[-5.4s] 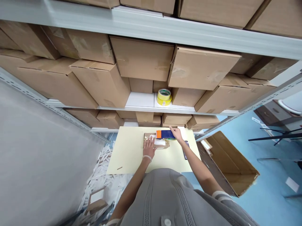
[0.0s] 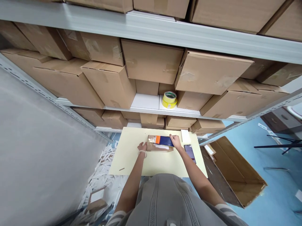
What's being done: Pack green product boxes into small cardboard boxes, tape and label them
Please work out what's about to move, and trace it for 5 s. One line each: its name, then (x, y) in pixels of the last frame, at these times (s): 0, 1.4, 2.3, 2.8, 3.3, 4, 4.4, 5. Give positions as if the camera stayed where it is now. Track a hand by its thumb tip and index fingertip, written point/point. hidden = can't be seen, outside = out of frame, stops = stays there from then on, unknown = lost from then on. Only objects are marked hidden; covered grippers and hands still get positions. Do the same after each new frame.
blue and orange tape dispenser: (164, 141) (189, 142) (180, 141) (179, 150) (174, 151) (173, 153) (172, 153) (175, 149)
small cardboard box with white labels: (159, 144) (162, 142) (161, 142) (156, 144) (154, 149) (153, 148) (153, 147) (154, 145)
left hand: (147, 141)/(144, 140) (154, 150)/(156, 135) (153, 150)/(156, 135) (150, 146)/(153, 134) (148, 146)/(148, 141) (152, 149)/(149, 136) (160, 162)/(162, 141) (160, 157)/(161, 138)
right hand: (170, 135)/(174, 142) (194, 136)/(196, 143) (183, 135)/(183, 139) (182, 144)/(182, 148) (176, 147)/(174, 149) (174, 149)/(172, 152) (177, 149)/(173, 151) (178, 153)/(178, 146)

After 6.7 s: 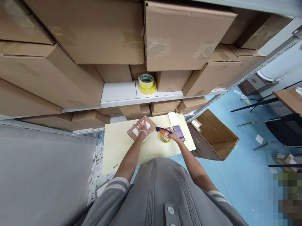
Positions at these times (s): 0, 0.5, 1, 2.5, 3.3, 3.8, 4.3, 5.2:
blue and orange tape dispenser: (163, 134) (162, 134) (161, 136) (121, 92) (120, 89) (123, 90) stops
small cardboard box with white labels: (142, 129) (142, 129) (141, 128) (143, 147) (143, 148) (143, 147) (143, 147) (143, 142)
left hand: (153, 132)/(144, 119) (153, 132)/(144, 119) (153, 131)/(144, 119) (153, 157)/(149, 135) (153, 158)/(149, 135) (153, 156)/(149, 136) (153, 151)/(146, 136) unknown
right hand: (169, 136)/(166, 130) (164, 134)/(163, 133) (163, 138)/(160, 137) (126, 96)/(123, 94) (124, 97)/(120, 99) (147, 129)/(145, 122) (155, 145)/(157, 138) (156, 143)/(154, 135)

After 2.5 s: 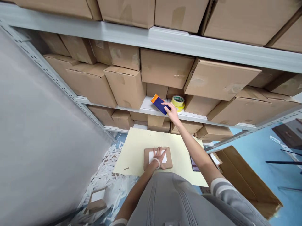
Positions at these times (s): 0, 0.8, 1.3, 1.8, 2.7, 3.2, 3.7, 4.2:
small cardboard box with white labels: (158, 158) (157, 159) (158, 158) (158, 158) (160, 153) (164, 148) (165, 156) (165, 151)
left hand: (164, 173)/(166, 149) (165, 173)/(166, 149) (166, 172)/(166, 149) (167, 166)/(163, 148) unknown
right hand: (165, 107)/(162, 105) (159, 109)/(155, 109) (168, 140)/(167, 134) (169, 161)/(172, 155) (172, 158)/(171, 150) (178, 151)/(178, 153) (176, 156)/(179, 159) (177, 154)/(177, 144)

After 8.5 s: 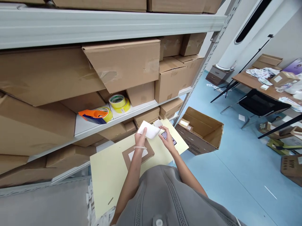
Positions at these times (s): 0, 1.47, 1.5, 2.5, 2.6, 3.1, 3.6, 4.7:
folded strip of white labels: (149, 130) (155, 146) (155, 146) (145, 130) (141, 130) (140, 131) (141, 129) (149, 134)
left hand: (147, 127)/(146, 127) (153, 140)/(154, 132) (153, 140)/(154, 132) (147, 135)/(147, 137) (144, 135)/(144, 138) (136, 134)/(134, 144) (119, 136)/(125, 138) (147, 135)/(147, 131)
right hand: (159, 135)/(160, 127) (159, 133)/(157, 133) (159, 133)/(157, 133) (155, 136)/(156, 139) (155, 137)/(154, 139) (154, 138)/(159, 140) (166, 124)/(166, 124) (155, 129)/(150, 121)

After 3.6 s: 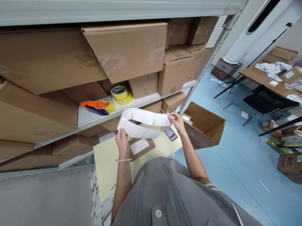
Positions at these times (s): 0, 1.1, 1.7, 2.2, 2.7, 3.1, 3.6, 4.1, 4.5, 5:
folded strip of white labels: (144, 121) (152, 127) (145, 138) (143, 140) (158, 131) (165, 102) (156, 121) (167, 135) (162, 137) (162, 137)
single white label: hidden hidden hidden hidden (93, 139) (96, 148) (92, 158) (105, 152) (125, 138) (125, 135)
left hand: (122, 128)/(127, 130) (150, 128)/(150, 124) (129, 126)/(127, 124) (123, 127)/(121, 125) (95, 133)/(95, 131) (98, 144)/(97, 142) (94, 154)/(92, 152) (106, 150)/(104, 148) (124, 138)/(125, 136) (127, 139)/(127, 133)
right hand: (169, 117)/(169, 117) (158, 121)/(154, 113) (150, 134)/(158, 138) (144, 135)/(148, 141) (162, 124)/(162, 130) (170, 75)/(167, 75) (167, 103)/(165, 104) (169, 131)/(163, 127) (141, 134)/(137, 136) (141, 138)/(139, 144)

